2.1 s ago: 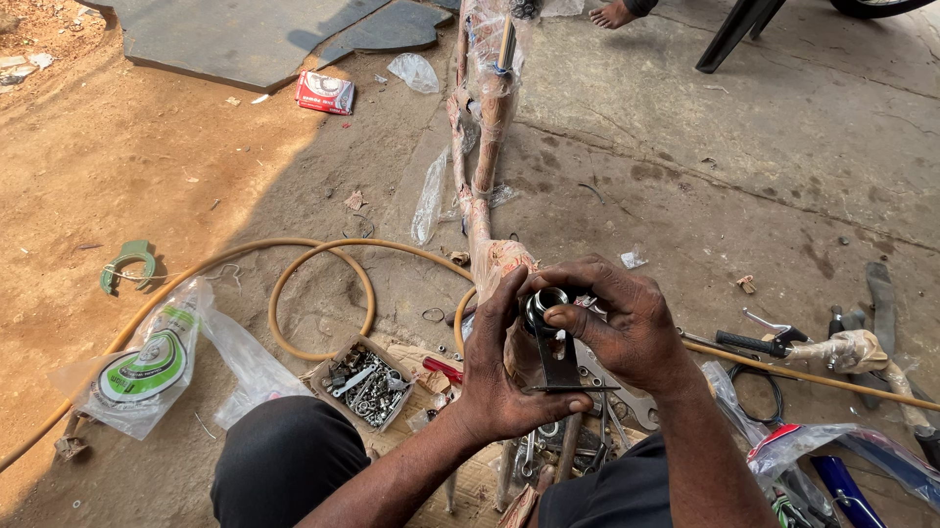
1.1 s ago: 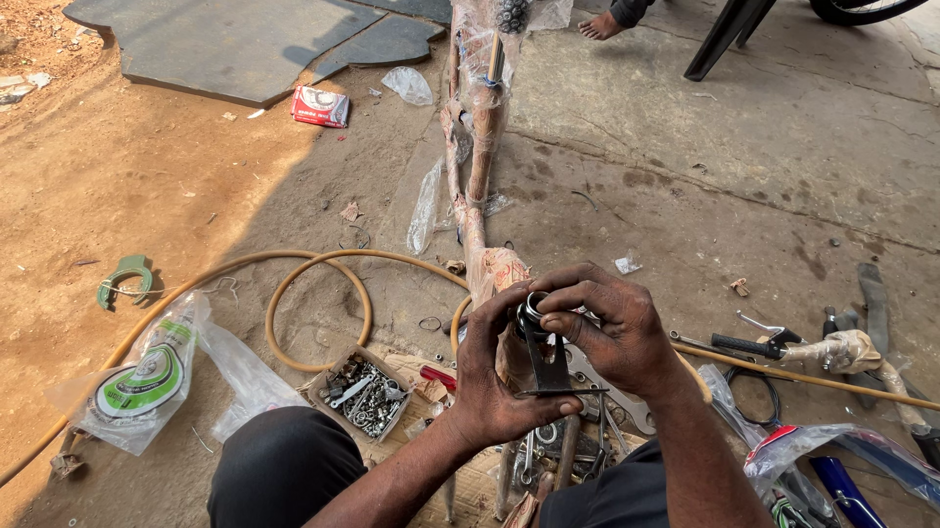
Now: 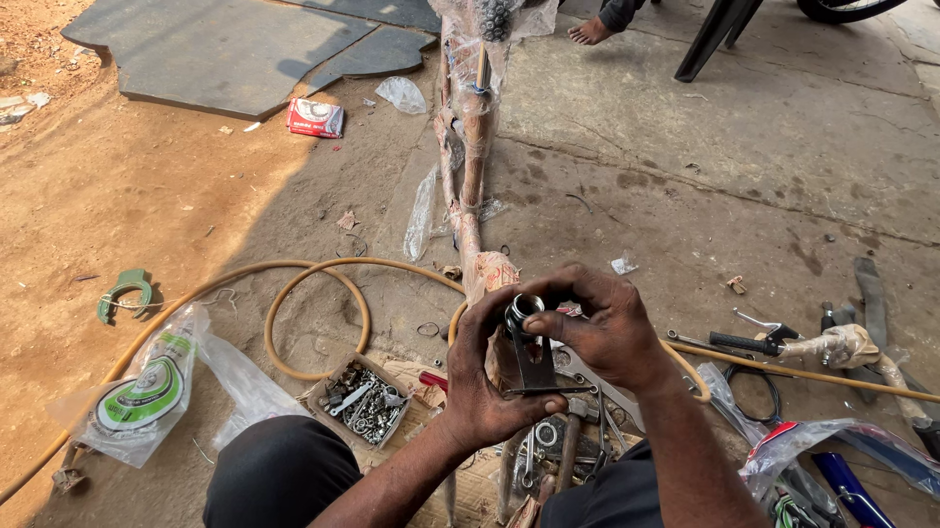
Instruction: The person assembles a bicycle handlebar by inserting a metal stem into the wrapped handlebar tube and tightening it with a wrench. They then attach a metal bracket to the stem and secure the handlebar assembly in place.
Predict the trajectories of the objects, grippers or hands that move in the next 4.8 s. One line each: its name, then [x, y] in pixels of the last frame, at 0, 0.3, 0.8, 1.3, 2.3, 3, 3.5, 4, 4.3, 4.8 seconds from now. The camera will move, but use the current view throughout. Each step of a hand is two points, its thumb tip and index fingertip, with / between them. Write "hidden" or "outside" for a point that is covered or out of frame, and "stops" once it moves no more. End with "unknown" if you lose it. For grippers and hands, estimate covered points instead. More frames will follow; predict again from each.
left hand: [563, 404]/[505, 285] [561, 404]/[486, 277] [564, 407]/[490, 277] [560, 405]/[482, 272] [561, 402]/[483, 268] stops
right hand: [525, 328]/[525, 294] [597, 290]/[569, 251] [519, 317]/[521, 278] [505, 326]/[496, 290] [512, 321]/[507, 291] [514, 311]/[519, 283] [514, 329]/[506, 296] [513, 316]/[514, 271] [508, 314]/[515, 279] [527, 325]/[514, 297]

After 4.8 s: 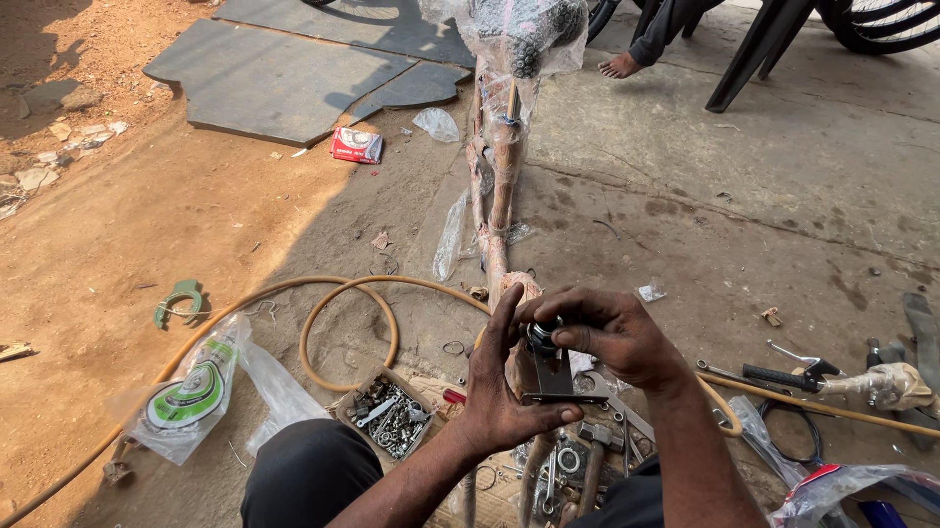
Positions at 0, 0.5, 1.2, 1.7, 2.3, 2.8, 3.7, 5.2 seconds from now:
black metal bracket: [554, 378] [555, 380] [560, 377] [571, 379] stops
left hand: [579, 410]/[513, 282] [580, 412]/[516, 283] [582, 412]/[514, 283] [502, 398]/[528, 283] [526, 402]/[523, 279] [526, 403]/[520, 276] [546, 415]/[520, 272] [573, 338]/[561, 324]
right hand: [549, 341]/[537, 314] [532, 335]/[540, 306] [537, 335]/[536, 308] [570, 336]/[554, 310] [565, 337]/[553, 310] [568, 333]/[548, 310] [518, 345]/[537, 312] [662, 458]/[655, 439]

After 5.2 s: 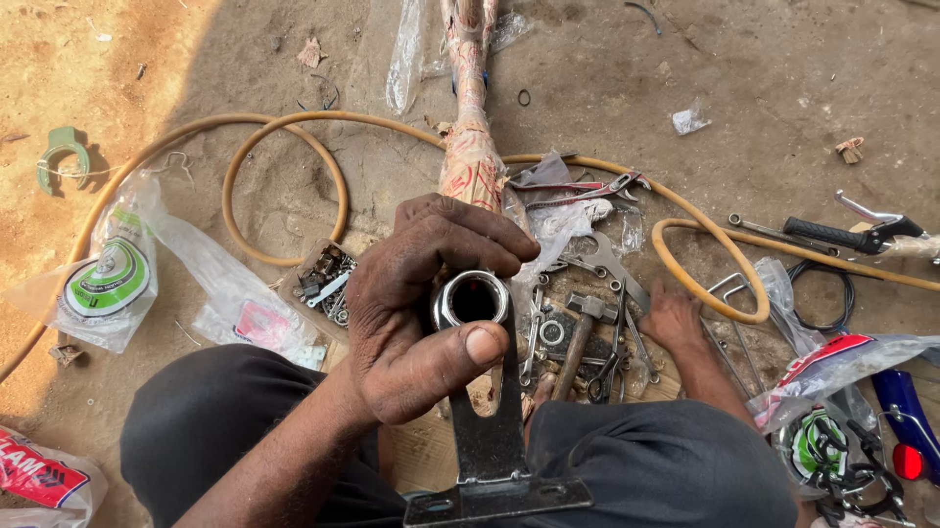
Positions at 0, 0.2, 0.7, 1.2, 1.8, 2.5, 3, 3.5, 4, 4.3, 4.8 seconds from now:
silver headset locknut: [473, 301] [493, 293] [499, 233] [486, 242] [503, 258] [496, 276] [498, 267] [496, 271] [506, 262] [488, 268] [506, 250]
black metal bracket: [491, 447] [512, 450] [504, 365] [490, 373] [510, 391] [488, 413] [483, 414] [493, 401] [499, 402] [494, 398] [507, 392]
large flat double-ended wrench: [623, 279] [629, 278] [861, 361] [903, 309] [703, 271] [757, 411] [637, 192] [703, 298] [638, 179] [716, 349] [669, 236]
left hand: [513, 329]/[508, 269] [516, 331]/[515, 276] [504, 254]/[532, 215] [491, 263]/[518, 210] [476, 402]/[521, 209] [458, 441]/[514, 236] [445, 438]/[512, 229] [466, 417]/[517, 234] [464, 420]/[516, 229] [463, 420]/[511, 217] [474, 412]/[519, 221]
right hand: [659, 320]/[656, 299] [656, 311]/[658, 303] [914, 276]/outside [888, 226]/[873, 214] [645, 205]/[626, 177] [697, 307]/[680, 243] [608, 175]/[588, 144] [662, 232]/[642, 198] [602, 188]/[579, 129] [605, 288]/[617, 216] [617, 188]/[574, 136]

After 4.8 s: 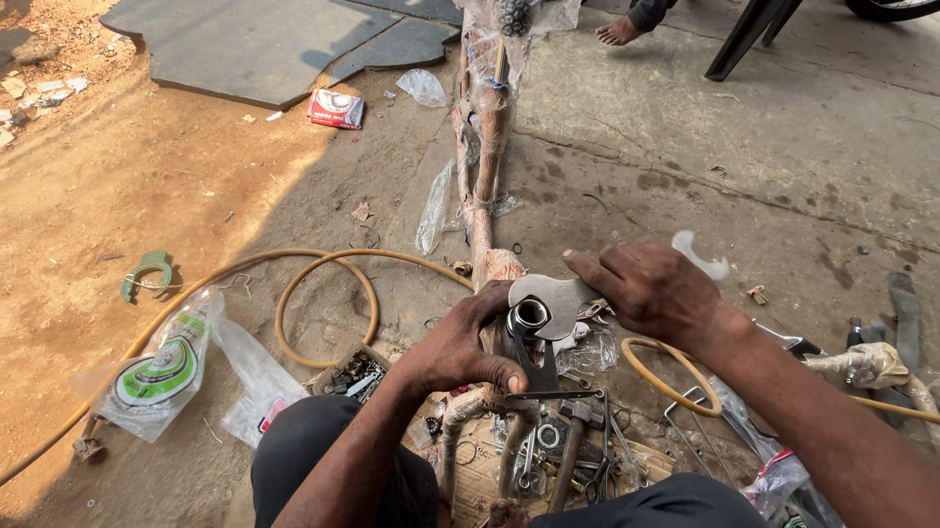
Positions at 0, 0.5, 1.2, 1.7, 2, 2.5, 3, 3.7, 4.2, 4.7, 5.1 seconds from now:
black metal bracket: [542, 377] [532, 377] [533, 374] [539, 373] [535, 370] [534, 372] [542, 353] [551, 358] [543, 361] [550, 359] [538, 360]
large flat double-ended wrench: [620, 282] [622, 294] [642, 314] [675, 302] [604, 274] [586, 259] [596, 257] [600, 264] [618, 282] [640, 300] [639, 288]
left hand: [520, 398]/[536, 299] [511, 393]/[532, 293] [511, 388]/[534, 290] [516, 387]/[542, 303] [511, 381]/[531, 293] [513, 380]/[520, 294] [578, 404]/[538, 393] [589, 403]/[521, 400] [582, 399]/[519, 394] [589, 402]/[527, 392] [585, 390]/[516, 385]
right hand: [592, 285]/[565, 252] [586, 318]/[585, 283] [587, 333]/[592, 296] [626, 305]/[627, 280] [580, 270]/[576, 263] [561, 270]/[549, 252] [575, 300]/[545, 248] [590, 295]/[583, 252] [584, 310]/[597, 270] [605, 313]/[623, 293] [603, 306]/[610, 272]

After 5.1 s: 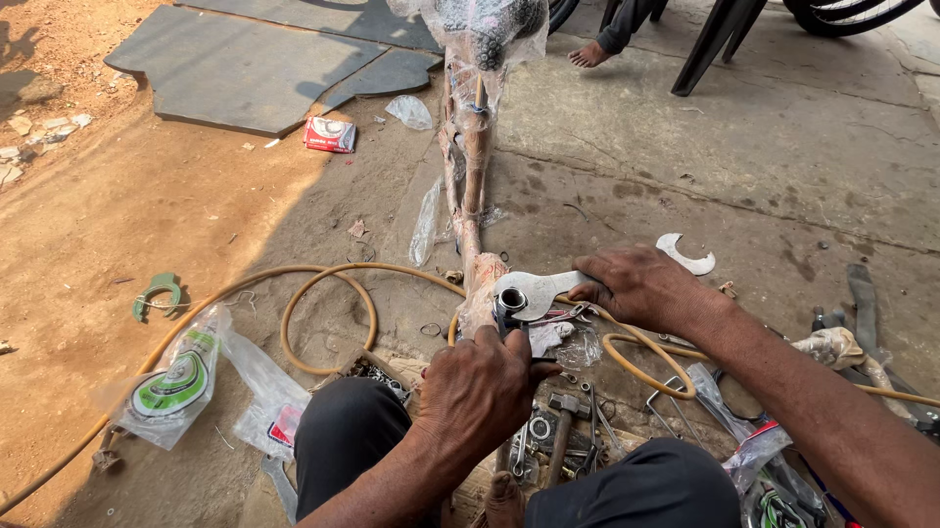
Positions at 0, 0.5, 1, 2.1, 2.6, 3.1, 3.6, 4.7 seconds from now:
large flat double-ended wrench: [602, 277] [611, 284] [629, 314] [556, 353] [535, 375] stops
left hand: [559, 364]/[502, 366] [555, 364]/[502, 365] [549, 370]/[500, 376] [481, 383]/[457, 375] [513, 395]/[494, 381] [515, 388]/[487, 371] [517, 442]/[495, 418] [657, 381]/[650, 359]
right hand: [574, 296]/[582, 268] [576, 303]/[582, 275] [579, 321]/[602, 303] [560, 342]/[560, 327] [508, 394]/[502, 380] [494, 391]/[494, 373] [658, 337]/[663, 318] [724, 341]/[727, 341]

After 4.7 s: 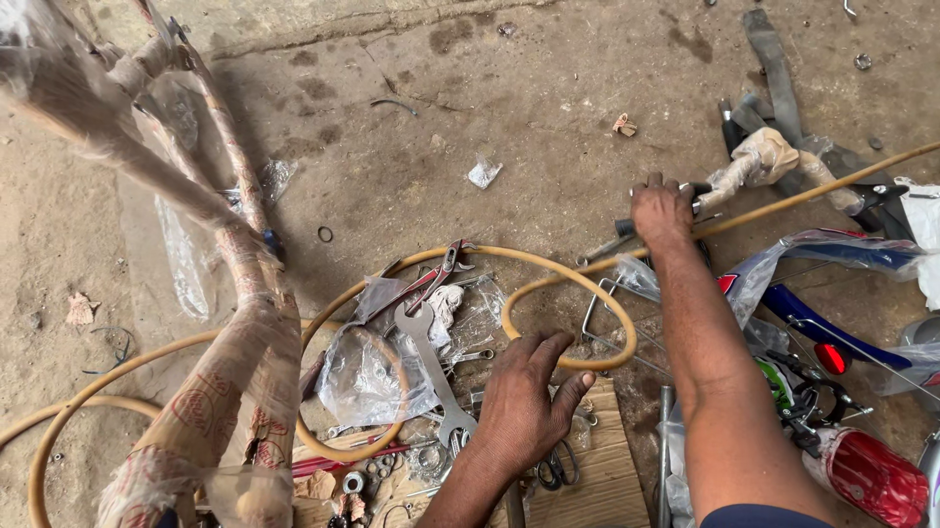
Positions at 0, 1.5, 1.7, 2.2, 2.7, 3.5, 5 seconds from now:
wrapped handlebar with stem and brake levers: [761, 158] [845, 350] [912, 362] [888, 358] hidden outside outside
left hand: [589, 378]/[567, 338] outside/[885, 494] outside unknown
right hand: [639, 198]/[641, 193] outside/[840, 404] outside/[889, 441] unknown

